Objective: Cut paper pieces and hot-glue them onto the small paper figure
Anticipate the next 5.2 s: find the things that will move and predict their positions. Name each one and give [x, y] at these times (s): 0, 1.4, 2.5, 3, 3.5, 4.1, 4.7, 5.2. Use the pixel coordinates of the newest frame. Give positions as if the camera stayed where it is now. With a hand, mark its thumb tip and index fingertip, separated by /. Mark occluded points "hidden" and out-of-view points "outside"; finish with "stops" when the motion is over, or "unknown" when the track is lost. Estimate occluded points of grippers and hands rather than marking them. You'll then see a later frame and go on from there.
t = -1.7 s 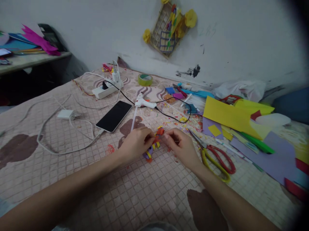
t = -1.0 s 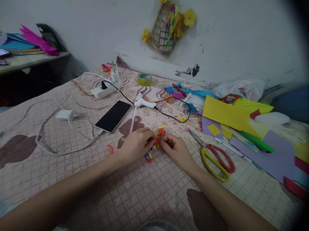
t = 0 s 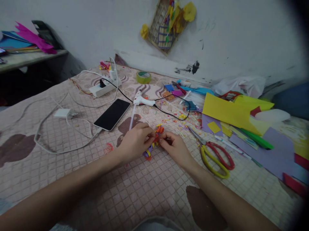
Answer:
left hand: [152, 138]/[154, 140] [145, 131]/[146, 134] [146, 135]/[148, 137] [148, 136]/[150, 139] stops
right hand: [160, 140]/[159, 143] [165, 136]/[165, 141] [159, 136]/[157, 136] stops

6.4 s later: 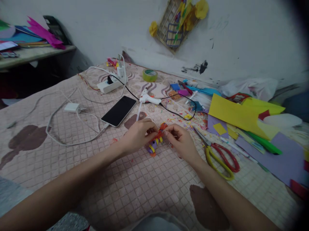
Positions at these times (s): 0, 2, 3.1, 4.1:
white hot glue gun: [149, 99] [149, 99] [149, 99] [157, 78]

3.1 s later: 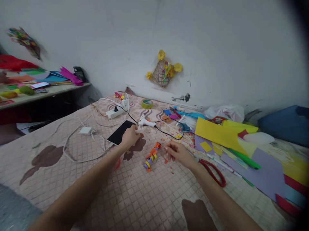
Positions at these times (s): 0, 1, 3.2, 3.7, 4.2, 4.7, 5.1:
white hot glue gun: [146, 123] [152, 107] [150, 112] stops
scissors with red and yellow handles: [209, 168] [209, 168] [209, 168] [209, 168] [209, 168] [209, 168] [202, 168]
left hand: [140, 134]/[137, 131] [142, 136]/[143, 133] [144, 140]/[147, 135] [148, 146]/[150, 139] [150, 148]/[151, 141] [155, 154]/[152, 138] [154, 157]/[154, 140]
right hand: [165, 146]/[164, 150] [152, 114]/[153, 111] [193, 124]/[192, 118] unknown

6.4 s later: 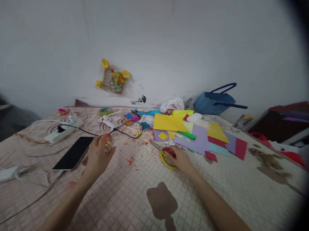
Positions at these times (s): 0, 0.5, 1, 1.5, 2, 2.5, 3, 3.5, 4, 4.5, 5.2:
small yellow paper square: [163, 136] [163, 136] [163, 136] [161, 136] [172, 134] [150, 154] [141, 171] [141, 162] [142, 163] [143, 165] [144, 166]
left hand: [114, 146]/[109, 135] [136, 165]/[138, 169] [136, 167]/[130, 172] [137, 167]/[130, 174] [137, 168]/[130, 174] [140, 168]/[138, 163] [139, 167]/[138, 168] [139, 171]/[141, 162] [139, 172]/[142, 171] [133, 164]/[134, 158] [134, 169]/[139, 165]
right hand: [169, 153]/[168, 150] [176, 148]/[176, 151] [175, 149]/[175, 152] [160, 137]/[160, 133] [170, 131]/[170, 129] [152, 156]/[153, 152] [144, 171]/[145, 172] [148, 169]/[143, 163] [150, 169]/[145, 162] [151, 165]/[147, 164] [151, 167]/[147, 164]

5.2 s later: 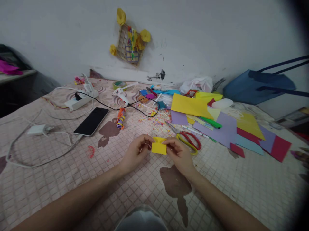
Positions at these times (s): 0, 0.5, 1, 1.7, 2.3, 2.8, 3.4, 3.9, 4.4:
small yellow paper square: [159, 146] [159, 146] [158, 144] [157, 145] [155, 146] [154, 149] [153, 151] [153, 153] [154, 149]
left hand: [149, 147]/[155, 144] [154, 149]/[157, 148] [157, 149]/[154, 149] [156, 148]/[150, 148] [157, 147]/[153, 149] [157, 148]/[152, 149] [157, 149]/[153, 149] [157, 149]/[153, 150] [158, 152]/[152, 154]
right hand: [166, 148]/[163, 144] [163, 151]/[164, 148] [161, 148]/[164, 149] [159, 148]/[160, 147] [158, 148]/[160, 151] [159, 148]/[159, 153] [156, 151]/[160, 157] [155, 153]/[159, 159] [157, 149]/[161, 156]

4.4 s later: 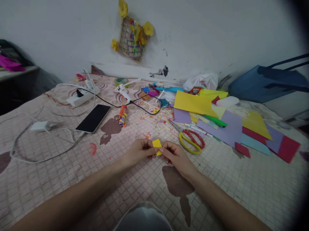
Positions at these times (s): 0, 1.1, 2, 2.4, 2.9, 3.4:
scissors with red and yellow handles: [187, 137] [187, 137] [187, 137] [184, 137] [190, 132] [170, 143]
small yellow paper square: [157, 147] [158, 152] [159, 156] [152, 141] [153, 142] [156, 146]
left hand: [161, 150]/[155, 152] [160, 149]/[153, 154] [162, 153]/[156, 158] [153, 139]/[148, 143] [155, 139]/[149, 144] [158, 143]/[153, 148]
right hand: [160, 147]/[163, 155] [157, 150]/[162, 155] [159, 146]/[161, 154] [186, 139]/[192, 137] [188, 133]/[189, 133] [157, 151]/[163, 147]

